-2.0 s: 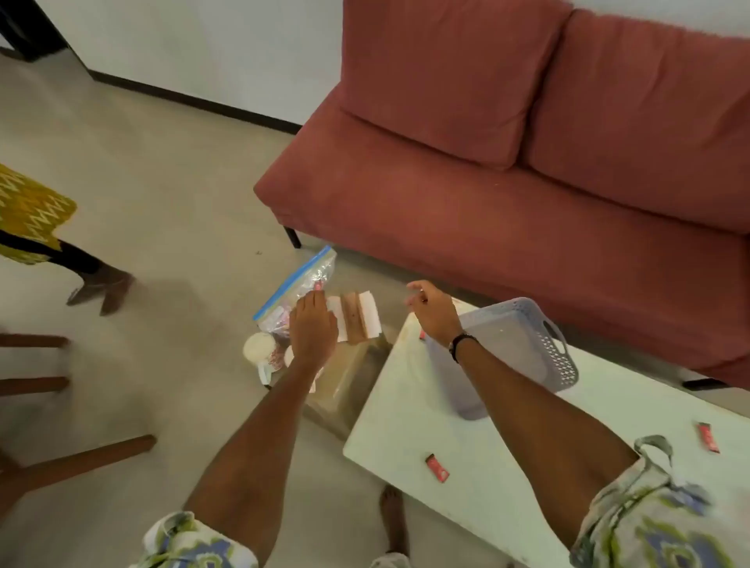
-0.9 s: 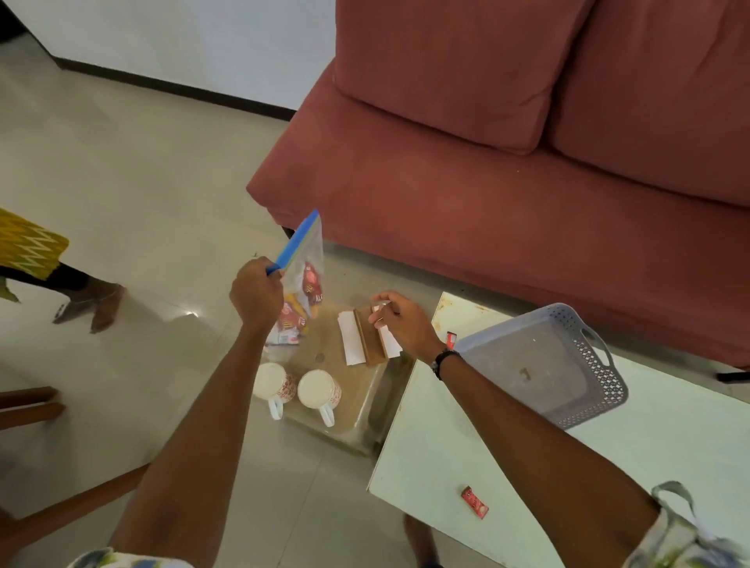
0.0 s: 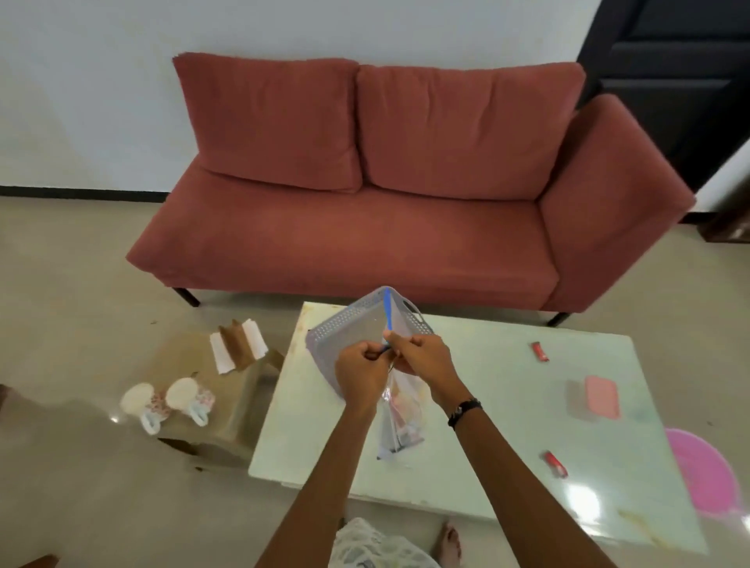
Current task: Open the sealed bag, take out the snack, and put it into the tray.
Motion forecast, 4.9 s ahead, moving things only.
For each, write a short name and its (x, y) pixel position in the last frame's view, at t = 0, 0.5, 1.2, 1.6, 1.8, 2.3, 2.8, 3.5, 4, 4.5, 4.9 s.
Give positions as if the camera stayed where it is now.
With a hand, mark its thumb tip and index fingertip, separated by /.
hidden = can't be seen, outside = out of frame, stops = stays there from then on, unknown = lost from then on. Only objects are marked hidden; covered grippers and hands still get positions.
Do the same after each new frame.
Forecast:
clear zip bag with blue seal: (400, 398) (450, 391) (424, 427) (398, 417) (395, 394) (416, 378) (404, 409) (415, 406) (421, 389) (420, 394) (414, 400)
left hand: (396, 346)/(392, 355) (463, 373)/(447, 377) (415, 362)/(410, 376) (405, 388)/(404, 386) (407, 396)/(411, 404) (407, 391)/(401, 404) (404, 406)/(406, 421) (412, 406)/(416, 423) (410, 400)/(418, 416) (419, 396)/(421, 417) (408, 386)/(411, 401)
right hand: (387, 334)/(395, 359) (449, 365)/(444, 368) (421, 371)/(414, 376) (409, 370)/(408, 379) (409, 365)/(408, 374) (408, 394)/(396, 408) (413, 419)/(413, 438) (422, 410)/(431, 429) (428, 402)/(433, 424) (429, 382)/(440, 401) (420, 399)/(415, 422)

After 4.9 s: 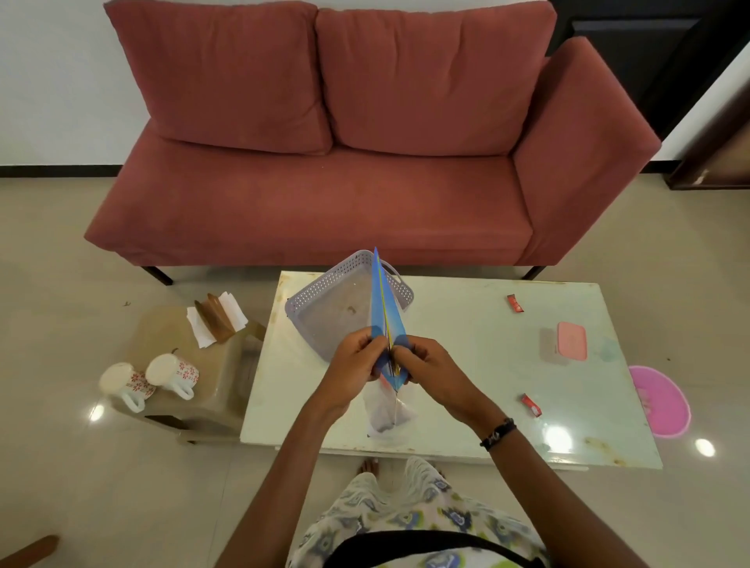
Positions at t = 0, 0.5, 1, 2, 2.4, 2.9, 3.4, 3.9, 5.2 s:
clear zip bag with blue seal: (388, 349) (384, 344) (384, 354) (384, 357) (387, 382) (397, 368) (398, 384) (398, 375) (394, 403)
red and yellow snack packet: hidden hidden hidden hidden hidden hidden hidden (401, 357) (392, 396)
red and yellow snack packet: hidden hidden hidden hidden hidden (403, 397) (404, 407) (391, 401) (377, 422)
left hand: (383, 338)/(386, 351) (378, 339)/(395, 337) (391, 369)/(391, 382) (391, 371)/(390, 390) (385, 348)/(376, 362) (388, 349)/(385, 368) (384, 330)/(377, 325) (354, 334)/(352, 338) (356, 337)/(352, 341)
right hand: (395, 349)/(391, 370) (391, 345)/(380, 361) (393, 371)/(393, 389) (394, 348)/(406, 360) (395, 361)/(405, 377) (404, 334)/(407, 335) (407, 361)/(410, 359) (452, 329)/(456, 333) (388, 375)/(389, 379)

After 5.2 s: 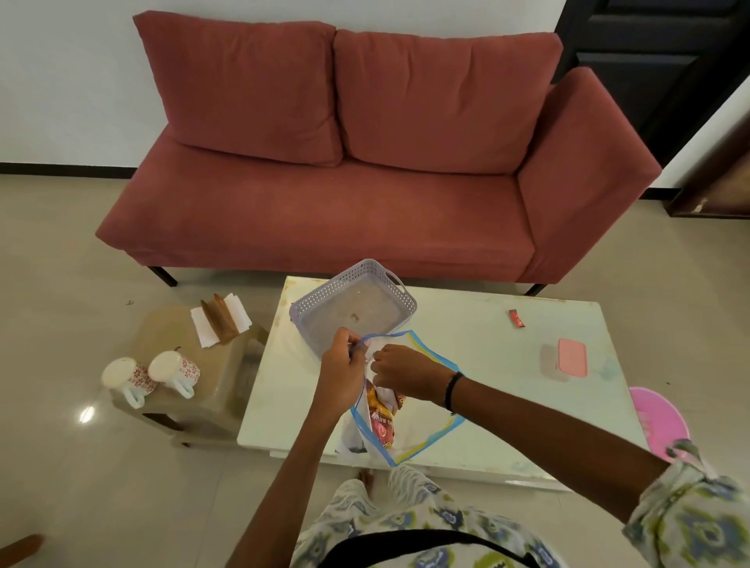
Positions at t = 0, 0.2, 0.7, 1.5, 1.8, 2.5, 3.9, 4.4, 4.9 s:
clear zip bag with blue seal: (398, 404) (391, 398) (355, 308) (338, 290) (343, 295) (333, 300) (326, 309) (344, 299) (344, 301)
red and yellow snack packet: (396, 398) (383, 384) (373, 247) (378, 268) (372, 272) stops
red and yellow snack packet: (381, 422) (375, 420) (352, 354) (330, 292) (335, 294) (329, 298) (326, 282) (385, 249) (389, 292)
salted peanut packet: hidden hidden hidden (321, 299) (329, 299) (327, 309) (328, 317) (340, 315) (340, 311)
left hand: (364, 336)/(359, 341) (350, 333)/(349, 339) (311, 263)/(316, 271) (303, 274)/(305, 278) (311, 281)/(314, 284) (322, 295)/(309, 289) (316, 300)/(297, 286) (334, 300)/(320, 283) (338, 305)/(321, 284)
right hand: (392, 377)/(392, 382) (400, 367)/(391, 370) (389, 222)/(398, 228) (393, 259)/(391, 262) (384, 265)/(382, 266) (376, 258)/(375, 253) (337, 281)/(335, 284) (400, 254)/(392, 245) (394, 292)/(390, 289)

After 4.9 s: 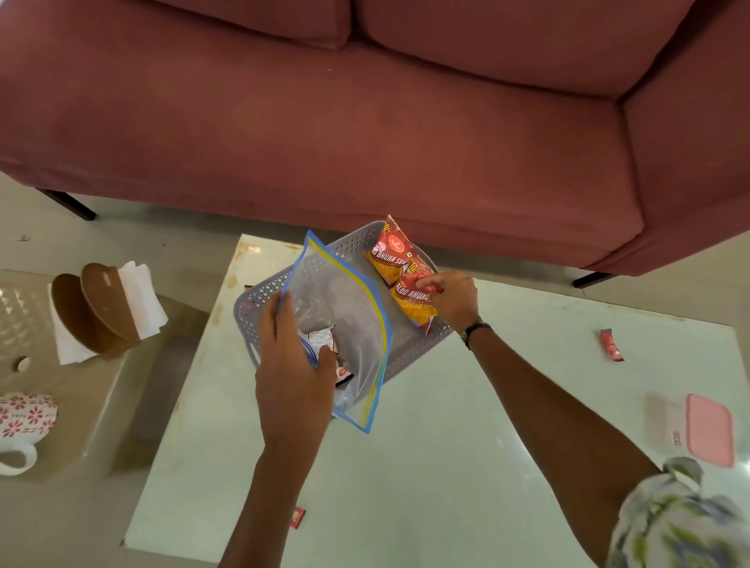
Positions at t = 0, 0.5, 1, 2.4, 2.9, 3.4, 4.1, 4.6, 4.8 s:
clear zip bag with blue seal: (337, 331) (330, 338) (315, 339) (343, 360) (345, 343) (308, 326) (300, 330) (311, 322) (309, 322)
red and yellow snack packet: (418, 293) (420, 294) (436, 295) stops
salted peanut packet: (327, 355) (324, 356) (311, 375) (325, 343) (338, 359) (386, 222) (388, 291) stops
left hand: (323, 340)/(288, 288) (322, 362)/(295, 301) (291, 397)/(262, 322) (280, 345)/(274, 333) (300, 342)/(290, 329) (283, 343)/(255, 306) (281, 350)/(250, 314) (290, 345)/(261, 306) (292, 344)/(262, 305)
right hand: (426, 290)/(419, 284) (435, 296)/(435, 283) (302, 347)/(291, 350) (331, 318)/(328, 318) (338, 335)/(341, 335) (437, 191)/(453, 214) (408, 274)/(406, 279) (408, 276)/(410, 279) (411, 276)/(419, 269)

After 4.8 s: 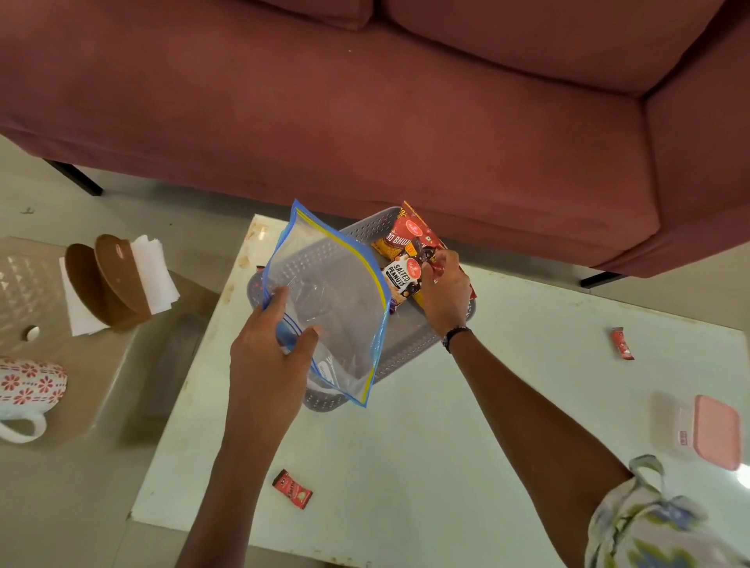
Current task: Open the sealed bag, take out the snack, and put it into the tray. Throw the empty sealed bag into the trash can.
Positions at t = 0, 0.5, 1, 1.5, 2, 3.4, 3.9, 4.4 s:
clear zip bag with blue seal: (328, 302) (353, 300) (420, 366) (592, 488) (540, 331) (534, 304) (625, 410) outside
left hand: (314, 322)/(284, 281) (341, 322)/(300, 273) (460, 468)/(375, 384) outside (418, 458)/(383, 410) (510, 345)/(500, 338) (569, 409)/(562, 377) outside
right hand: (428, 263)/(436, 256) (459, 317)/(466, 289) unknown

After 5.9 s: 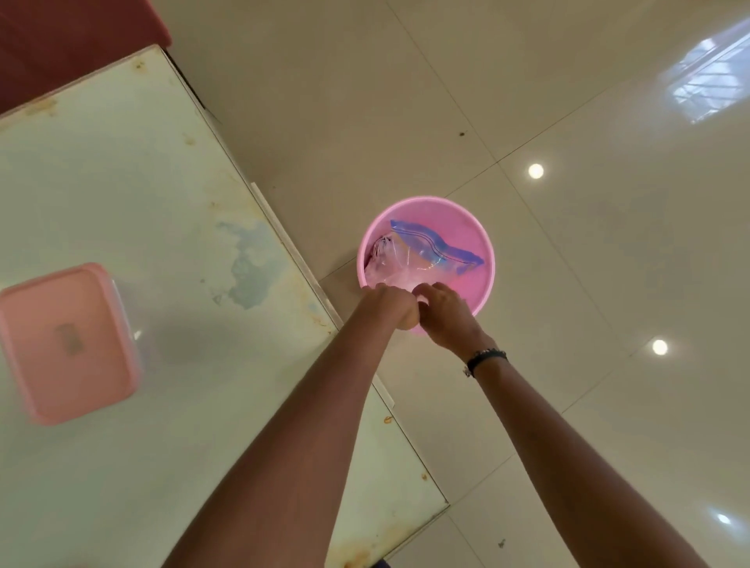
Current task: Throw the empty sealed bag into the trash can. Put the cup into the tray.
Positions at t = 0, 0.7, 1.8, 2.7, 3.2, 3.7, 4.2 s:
clear zip bag with blue seal: (422, 255) (391, 262) hidden hidden hidden hidden hidden
left hand: (406, 314)/(405, 297) (276, 318)/(304, 296) unknown
right hand: (423, 301)/(416, 293) (363, 306)/(339, 288) unknown

